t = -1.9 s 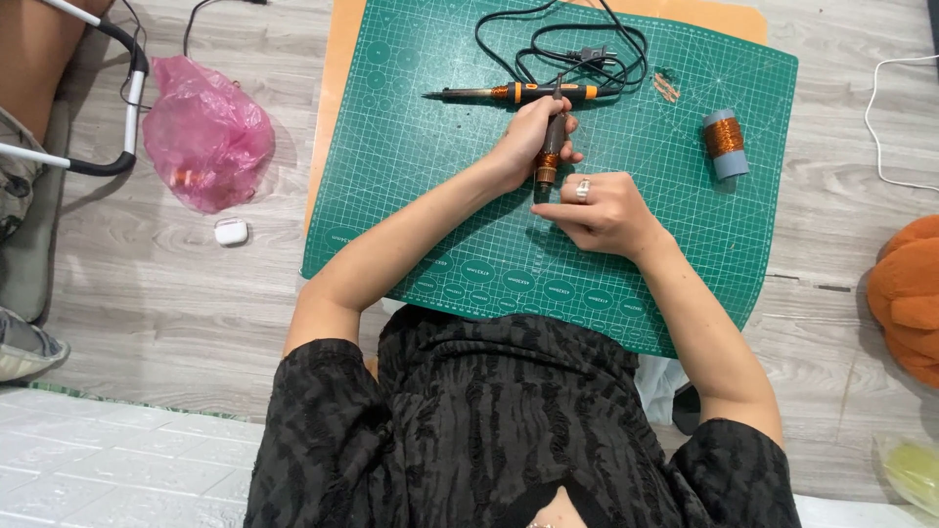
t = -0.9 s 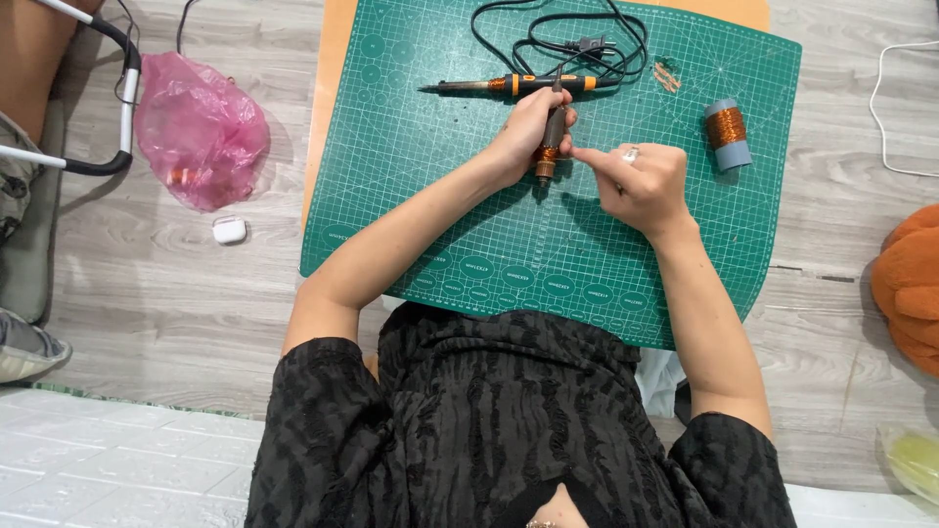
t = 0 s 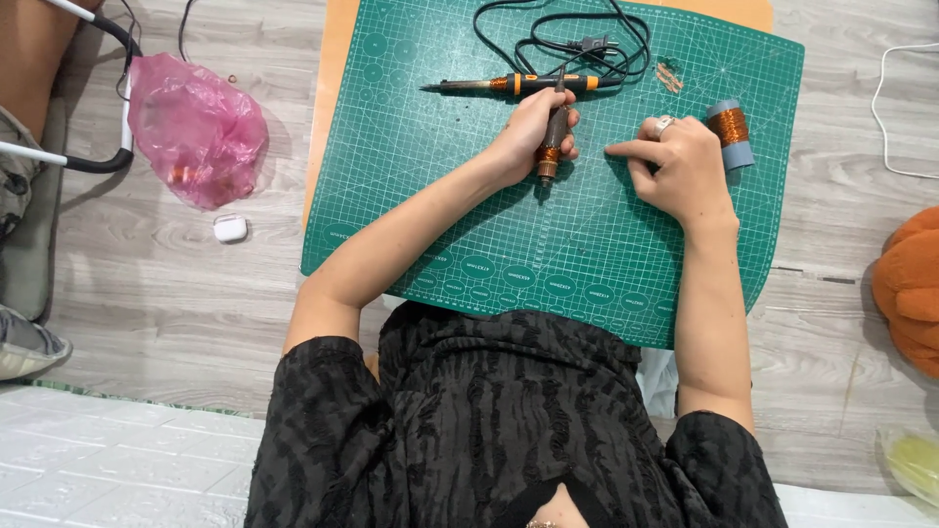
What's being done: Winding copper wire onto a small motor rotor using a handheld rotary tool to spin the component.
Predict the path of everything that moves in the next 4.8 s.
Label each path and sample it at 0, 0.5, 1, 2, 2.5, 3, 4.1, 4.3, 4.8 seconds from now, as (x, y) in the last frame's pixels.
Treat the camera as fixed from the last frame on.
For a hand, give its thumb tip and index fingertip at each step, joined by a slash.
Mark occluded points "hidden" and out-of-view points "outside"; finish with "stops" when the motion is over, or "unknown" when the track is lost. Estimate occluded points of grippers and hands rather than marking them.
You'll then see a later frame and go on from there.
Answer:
right hand: (634, 153)/(612, 150) (620, 164)/(623, 165) (573, 184)/(573, 167) (561, 199)/(547, 198) (636, 144)/(655, 172) (650, 124)/(661, 159) (654, 142)/(672, 155) (641, 137)/(652, 149) (572, 163)/(574, 175)

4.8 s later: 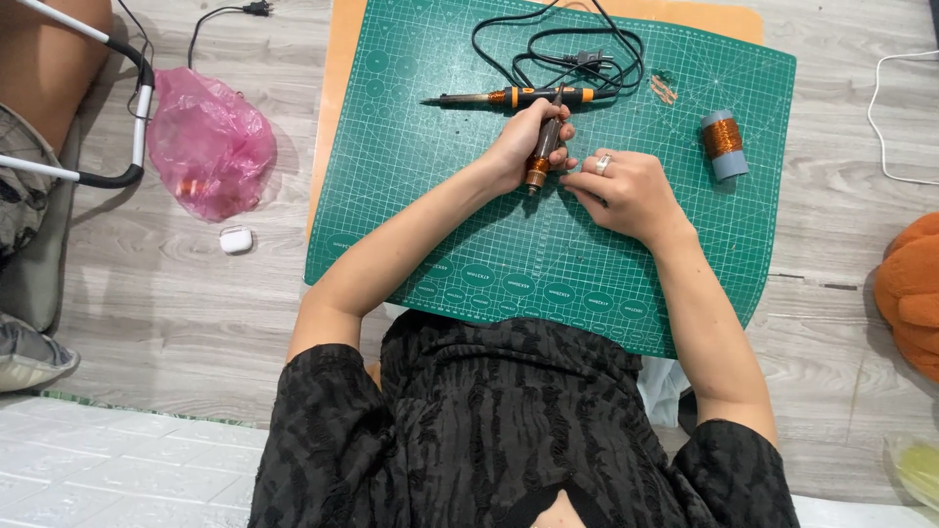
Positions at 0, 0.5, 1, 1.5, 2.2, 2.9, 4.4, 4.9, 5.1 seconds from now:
small motor rotor with copper windings: (544, 147) (545, 145) (543, 144) (539, 142) (538, 151) (437, 63) (554, 164) stops
gray spool of copper wire: (723, 144) (723, 144) (723, 144) (745, 136) (761, 106) (736, 116) (761, 111) stops
left hand: (557, 106)/(568, 112) (551, 103)/(562, 109) (549, 106)/(560, 108) (552, 108)/(559, 112) (560, 124)/(566, 133) (455, 23)/(466, 34) (574, 139)/(565, 149) stops
right hand: (570, 171)/(572, 183) (530, 214)/(538, 215) (602, 186)/(591, 207) (668, 137)/(685, 107) (713, 134)/(739, 56) (729, 116)/(709, 107) (585, 165)/(584, 152) (585, 170)/(576, 158) (586, 170)/(576, 160)

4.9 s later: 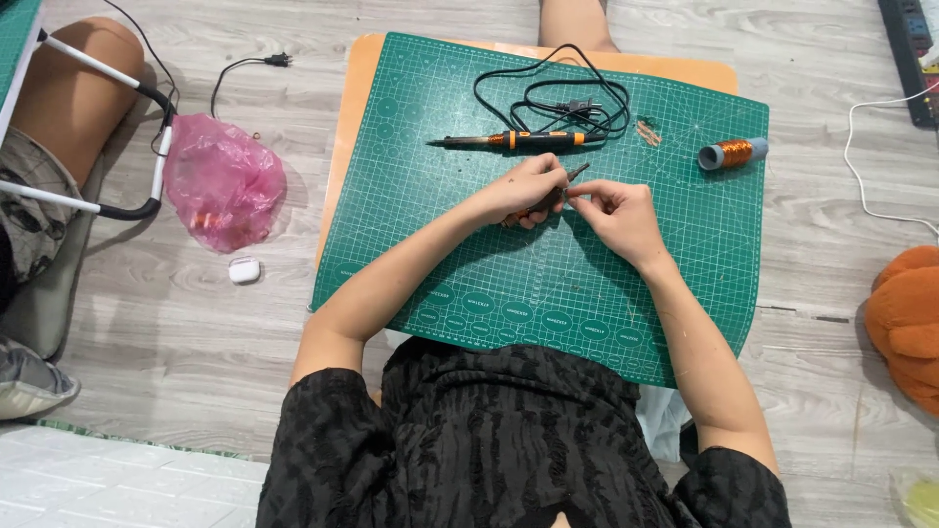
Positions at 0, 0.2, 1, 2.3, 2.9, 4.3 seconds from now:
left hand: (566, 178)/(561, 184) (566, 180)/(562, 185) (571, 199)/(578, 182) (569, 212)/(575, 195) (566, 226)/(574, 198) (571, 192)/(576, 176)
right hand: (578, 203)/(569, 192) (579, 204)/(570, 194) (588, 198)/(580, 189) (587, 209)/(578, 200) (587, 195)/(585, 192) (592, 189)/(588, 192)

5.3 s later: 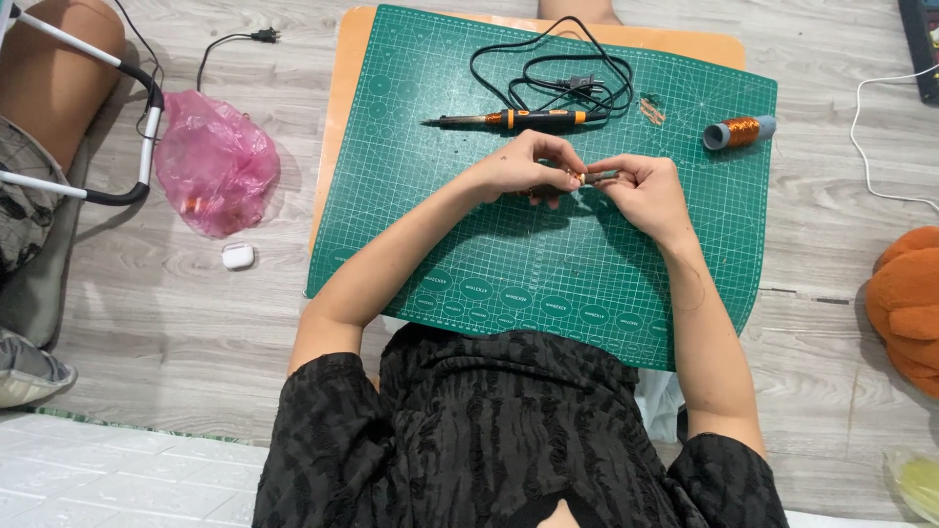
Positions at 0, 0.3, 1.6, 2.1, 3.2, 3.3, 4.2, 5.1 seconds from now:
small motor rotor with copper windings: (565, 182) (563, 194) (565, 163) (565, 191) (563, 206) (563, 205) (565, 183) (564, 181)
left hand: (574, 185)/(583, 174) (572, 200)/(583, 176) (579, 158)/(585, 136) (577, 192)/(591, 164) (574, 221)/(587, 201) (574, 221)/(585, 204) (581, 188)/(585, 173) (579, 176)/(584, 165)
right hand: (598, 182)/(589, 171) (595, 179)/(597, 174) (604, 172)/(588, 179) (596, 181)/(591, 181) (591, 195)/(599, 190) (591, 196)/(598, 191) (599, 179)/(604, 180) (599, 183)/(594, 181)

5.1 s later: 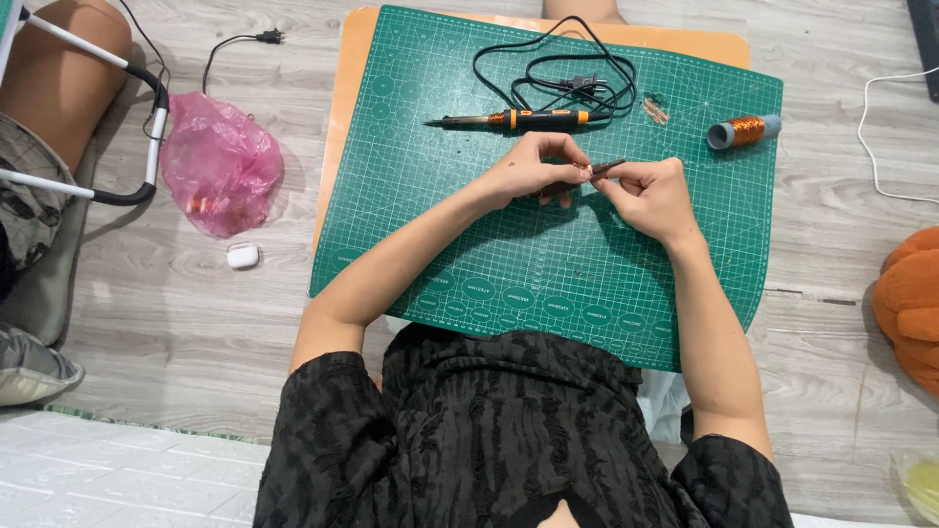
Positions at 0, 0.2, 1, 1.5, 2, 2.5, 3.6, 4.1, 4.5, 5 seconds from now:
small motor rotor with copper windings: (568, 180) (565, 188) (568, 206) (564, 178) (562, 175) (566, 182) (568, 200) (568, 199) (571, 194) (571, 192)
left hand: (583, 175)/(587, 164) (583, 187)/(589, 179) (581, 215)/(589, 202) (580, 171)/(583, 163) (578, 167)/(581, 153) (584, 176)/(588, 164) (580, 212)/(592, 178) (581, 210)/(590, 191) (584, 204)/(588, 189) (587, 198)/(591, 186)

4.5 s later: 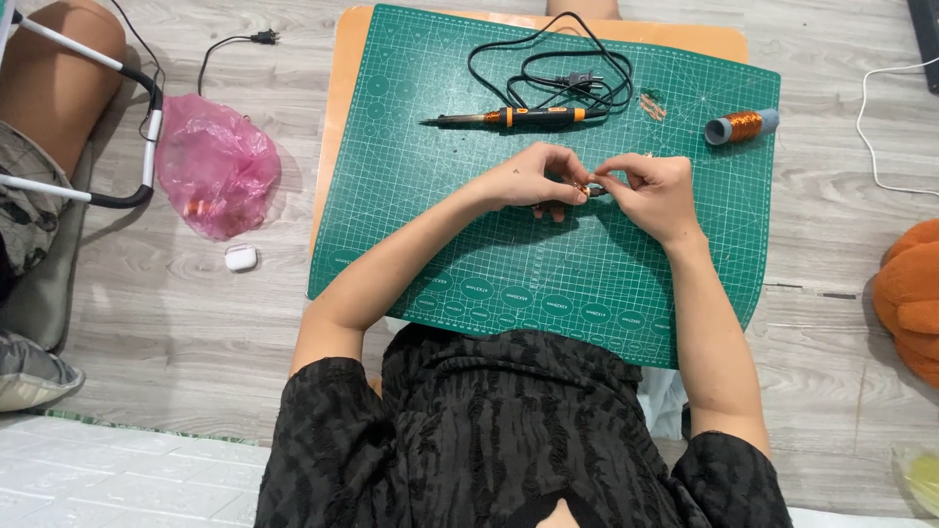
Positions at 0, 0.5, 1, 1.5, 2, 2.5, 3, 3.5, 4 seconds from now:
small motor rotor with copper windings: (568, 191) (568, 189) (568, 184) (568, 169) (570, 175) (572, 191) (573, 201) (572, 191) (567, 166)
left hand: (581, 201)/(585, 185) (583, 195)/(588, 182) (583, 184)/(589, 174) (583, 161)/(587, 148) (582, 167)/(590, 158) (584, 187)/(595, 180) (582, 210)/(595, 190) (590, 186)/(597, 179) (578, 151)/(586, 147)

